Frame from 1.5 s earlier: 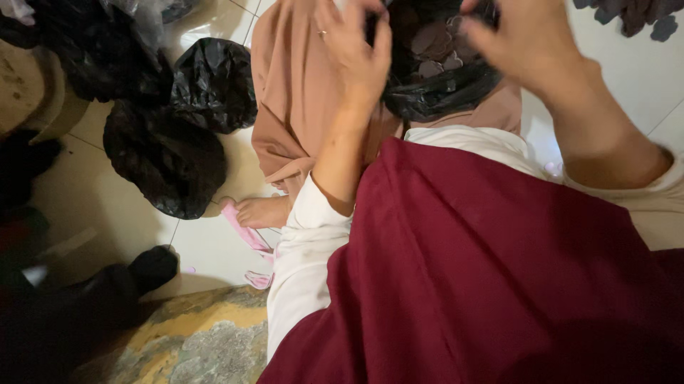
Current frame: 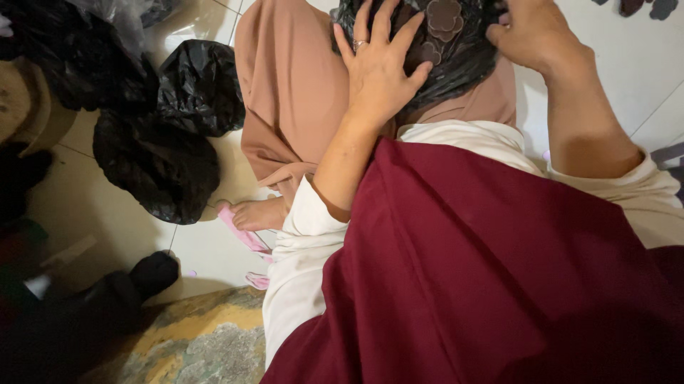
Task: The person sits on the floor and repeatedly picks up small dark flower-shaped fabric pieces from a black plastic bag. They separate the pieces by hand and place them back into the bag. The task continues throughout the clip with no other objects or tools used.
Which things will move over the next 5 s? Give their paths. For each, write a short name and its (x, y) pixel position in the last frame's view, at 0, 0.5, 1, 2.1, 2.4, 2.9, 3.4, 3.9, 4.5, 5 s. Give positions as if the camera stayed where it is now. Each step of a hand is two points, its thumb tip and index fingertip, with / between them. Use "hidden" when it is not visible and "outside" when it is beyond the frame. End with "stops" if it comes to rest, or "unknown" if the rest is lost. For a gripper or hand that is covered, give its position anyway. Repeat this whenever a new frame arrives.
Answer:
dark flower-shaped fabric piece: hidden hidden (419, 10) (435, 12) (436, 12) (439, 9) (440, 27) (445, 57) (443, 70) (452, 80)
black plastic bag of fabric flowers: (438, 59) (434, 58) (423, 58) stops
left hand: (426, 65)/(418, 22) (425, 48)/(410, 44) (395, 12)/(392, 25) (420, 26)/(407, 22) (417, 27)/(408, 21) (422, 27)/(411, 22) (429, 47)/(420, 44) (438, 72)/(433, 67) (440, 81)/(433, 77) (445, 90)/(438, 91)

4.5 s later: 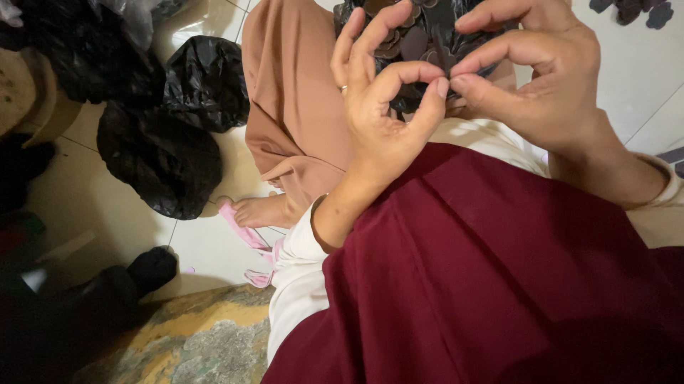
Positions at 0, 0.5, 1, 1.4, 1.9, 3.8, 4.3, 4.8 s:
dark flower-shaped fabric piece: (448, 70) (456, 80) (449, 82) (448, 88) (445, 68) hidden hidden hidden
left hand: (444, 81)/(438, 76) (449, 89)/(442, 90) (440, 77)/(431, 84) (437, 93)/(443, 98) (444, 83)/(434, 80) (422, 54)/(422, 41) (407, 63)/(417, 54) (425, 84)/(429, 84)
right hand: (460, 81)/(467, 72) (467, 83)/(476, 81) (459, 84)/(466, 83) (467, 88)/(464, 92) (464, 74)/(465, 78) (459, 43)/(459, 7) (451, 40)/(454, 41) (453, 48)/(455, 38)

